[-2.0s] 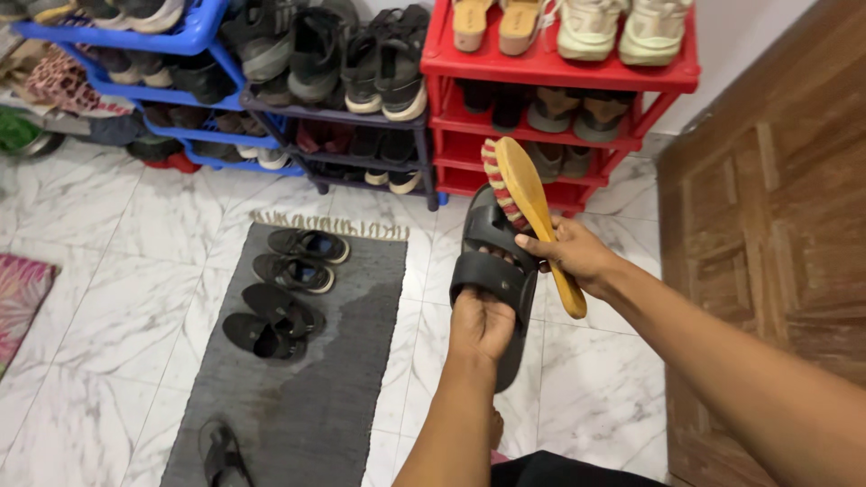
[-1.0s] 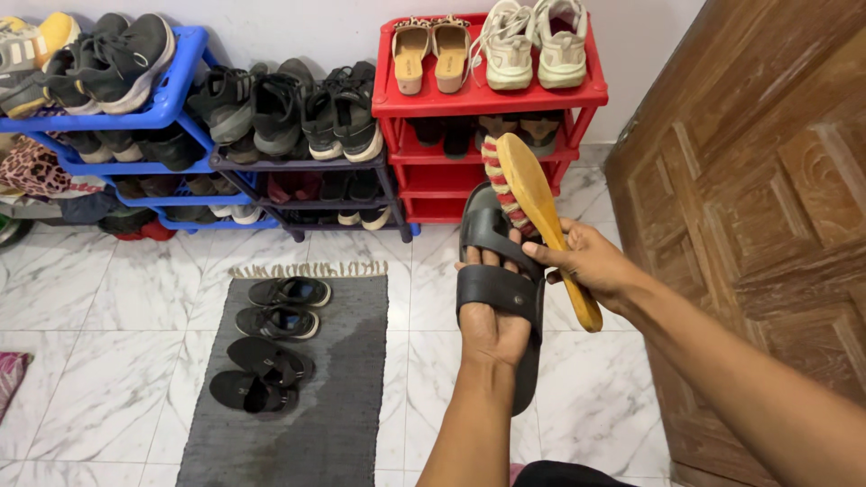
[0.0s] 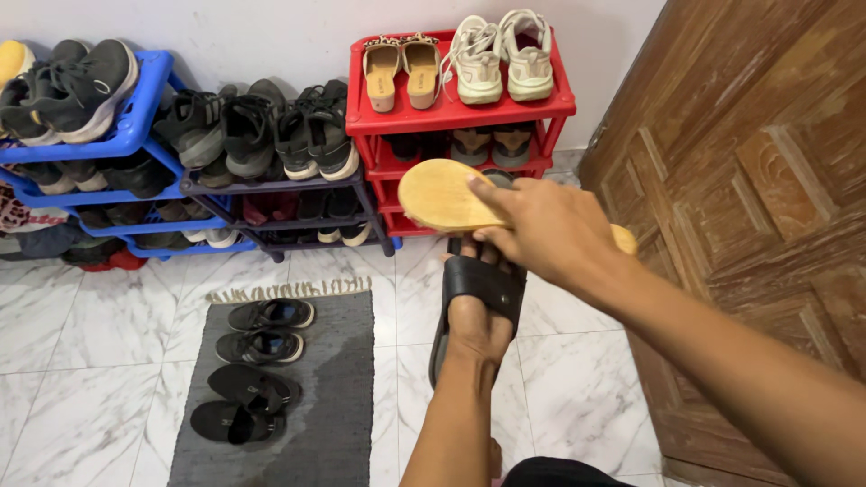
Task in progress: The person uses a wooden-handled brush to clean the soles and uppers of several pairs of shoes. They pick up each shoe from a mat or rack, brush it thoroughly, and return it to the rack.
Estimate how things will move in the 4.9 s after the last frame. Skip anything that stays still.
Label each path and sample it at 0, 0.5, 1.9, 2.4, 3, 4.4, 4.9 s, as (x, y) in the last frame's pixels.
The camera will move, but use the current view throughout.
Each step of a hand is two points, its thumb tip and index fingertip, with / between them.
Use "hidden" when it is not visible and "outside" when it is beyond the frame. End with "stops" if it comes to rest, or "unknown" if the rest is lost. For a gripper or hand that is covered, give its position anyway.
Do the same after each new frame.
wooden-handled shoe brush: (487, 206) (542, 211) (527, 160) (541, 152) (555, 251) (517, 236) (499, 220)
black strapped sandal: (482, 281) (487, 285) (486, 276) (468, 263) (449, 249) (434, 259) (445, 254)
left hand: (444, 252)/(479, 215) (442, 251)/(478, 216) (438, 244)/(468, 209) (419, 235)/(443, 194) (396, 225)/(415, 182) (486, 231)/(481, 214) (416, 212)/(449, 191)
right hand: (478, 237)/(469, 180) (556, 244)/(580, 200) (533, 191)/(562, 151) (557, 191)/(573, 172) (575, 284)/(580, 261) (512, 270)/(550, 224) (513, 251)/(542, 223)

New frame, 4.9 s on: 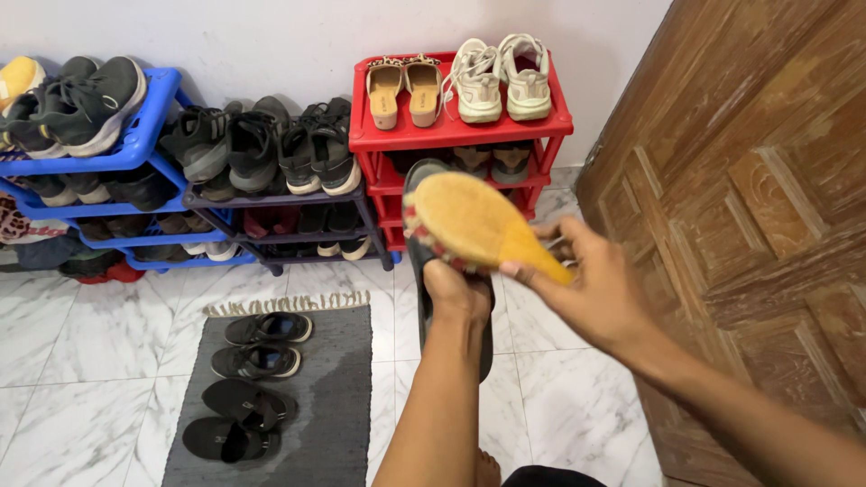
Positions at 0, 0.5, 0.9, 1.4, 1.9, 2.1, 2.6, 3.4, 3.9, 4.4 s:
wooden-handled shoe brush: (498, 235) (553, 249) (529, 196) (544, 265) (582, 319) (562, 270) (562, 243) (510, 228) (510, 172) (544, 198)
black strapped sandal: (444, 268) (448, 253) (456, 250) (444, 229) (428, 208) (466, 221) (510, 216) (464, 232) (462, 244) (451, 211)
left hand: (416, 227)/(449, 206) (397, 219)/(408, 185) (409, 219)/(415, 188) (387, 209)/(391, 174) (367, 186)/(365, 149) (410, 195)/(404, 156) (458, 225)/(476, 205) (465, 236)/(467, 248) (460, 252)/(454, 255) (435, 241)/(446, 243)
right hand: (512, 266)/(540, 238) (574, 275)/(580, 270) (545, 222)/(553, 223) (563, 302)/(571, 279) (586, 332)/(594, 349) (566, 268)/(550, 291) (540, 244)/(534, 264) (507, 269)/(552, 251) (492, 208)/(543, 202) (534, 208)/(564, 234)

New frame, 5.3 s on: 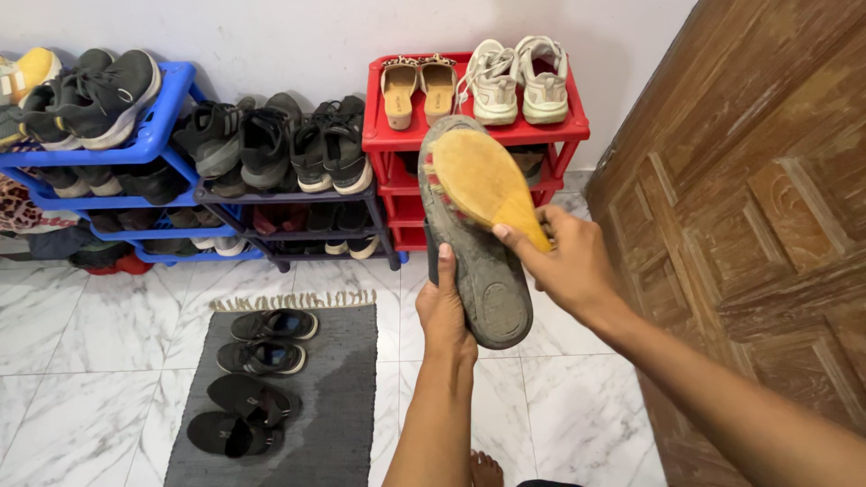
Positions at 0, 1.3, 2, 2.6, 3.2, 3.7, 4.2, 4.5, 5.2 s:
wooden-handled shoe brush: (501, 196) (525, 223) (510, 272) (512, 305) (523, 335) (586, 251) (526, 179) (517, 240) (564, 205)
black strapped sandal: (474, 235) (465, 236) (451, 239) (439, 238) (435, 255) (444, 258) (460, 258) (453, 248) (460, 242)
left hand: (444, 250)/(464, 250) (434, 222)/(452, 239) (422, 220)/(440, 232) (418, 228)/(428, 244) (399, 240)/(417, 263) (402, 252)/(443, 262) (414, 248)/(460, 258) stops
right hand: (500, 229)/(526, 230) (526, 255)/(542, 269) (516, 301)/(538, 316) (521, 340)/(543, 329) (543, 376)/(562, 354) (606, 275)/(603, 298) (533, 196)/(541, 217) (533, 269)/(536, 264) (589, 200)/(563, 242)

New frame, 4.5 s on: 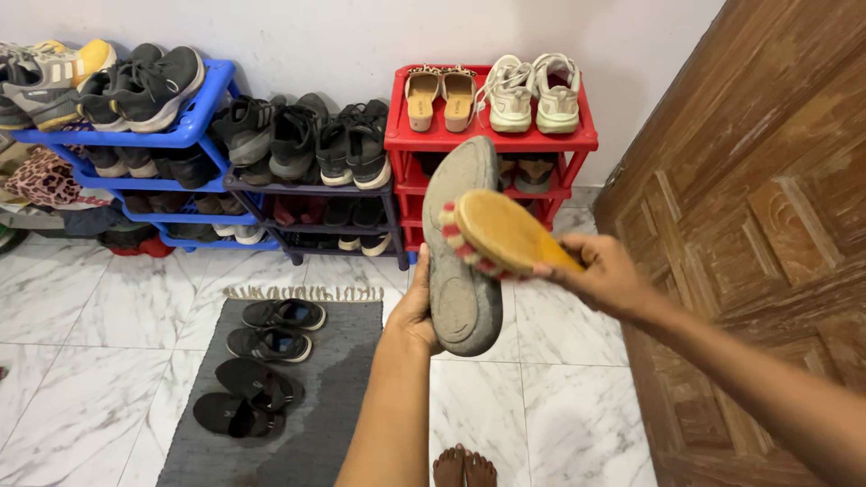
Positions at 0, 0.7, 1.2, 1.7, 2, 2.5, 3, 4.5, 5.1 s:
wooden-handled shoe brush: (525, 243) (572, 212) (536, 256) (582, 300) (533, 283) (561, 301) (534, 314) (522, 302) (519, 286)
black strapped sandal: (463, 249) (470, 243) (456, 224) (418, 230) (441, 242) (477, 247) (470, 260) (481, 257) (476, 252)
left hand: (421, 242)/(464, 254) (423, 244)/(466, 255) (415, 226)/(459, 232) (393, 228)/(411, 235) (445, 227)/(458, 249) (516, 240)/(504, 246) (481, 301)/(474, 314) (473, 296)/(477, 297) (472, 273)/(474, 276)
right hand: (539, 271)/(543, 268) (596, 208)/(570, 248) (561, 268)/(550, 295) (570, 340)/(582, 336) (495, 326)/(514, 300) (517, 298)/(525, 310) (507, 295)/(504, 310) (499, 300)/(505, 306) (500, 282)/(500, 285)

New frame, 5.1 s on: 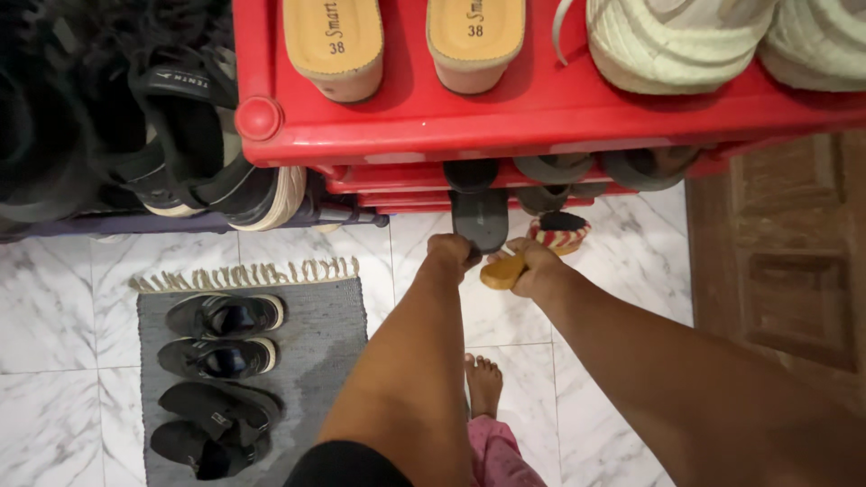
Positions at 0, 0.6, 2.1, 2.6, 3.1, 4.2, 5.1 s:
wooden-handled shoe brush: (539, 249) (549, 231) (584, 363) (547, 472) outside outside outside
black strapped sandal: (479, 219) (494, 188) (459, 202) stops
left hand: (470, 234)/(474, 236) (486, 198)/(477, 183) (437, 392)/(436, 372) (385, 473)/(392, 453) outside outside outside
right hand: (511, 244)/(510, 244) (525, 225)/(529, 211) (563, 384)/(561, 378) outside/(531, 481) outside outside outside

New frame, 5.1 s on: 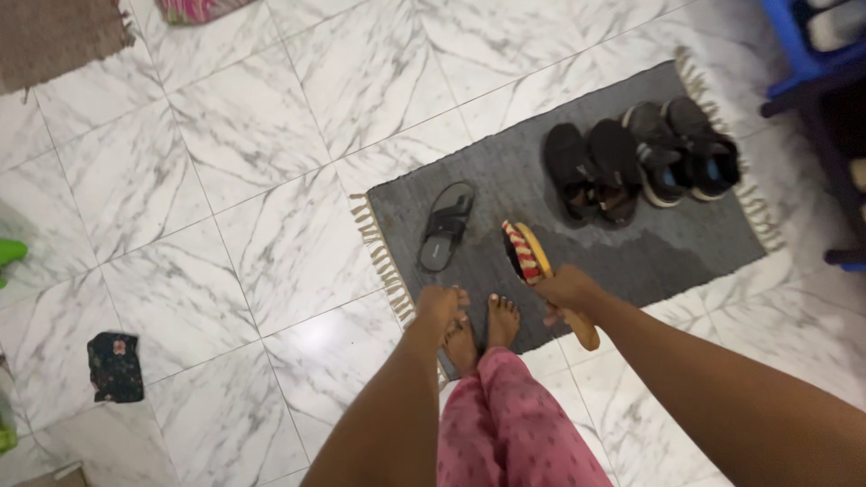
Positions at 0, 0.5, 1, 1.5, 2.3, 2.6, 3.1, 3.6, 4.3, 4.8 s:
wooden-handled shoe brush: (541, 276) (488, 233) (478, 219) (502, 231) (624, 299) (713, 396) outside outside outside outside
black strapped sandal: (447, 226) (447, 226) (449, 227) (479, 245) (569, 315) (647, 392) (806, 465) outside outside outside
left hand: (457, 289)/(465, 296) (455, 250)/(445, 258) (448, 238)/(446, 243) (479, 256)/(478, 260) (536, 298)/(555, 316) (631, 349)/(659, 371) (827, 425)/(863, 447) outside outside outside
right hand: (536, 289)/(543, 299) (485, 248)/(496, 249) (477, 236)/(485, 227) (494, 246)/(506, 245) (611, 309)/(620, 313) (697, 400)/(691, 404) outside/(854, 473) outside outside outside

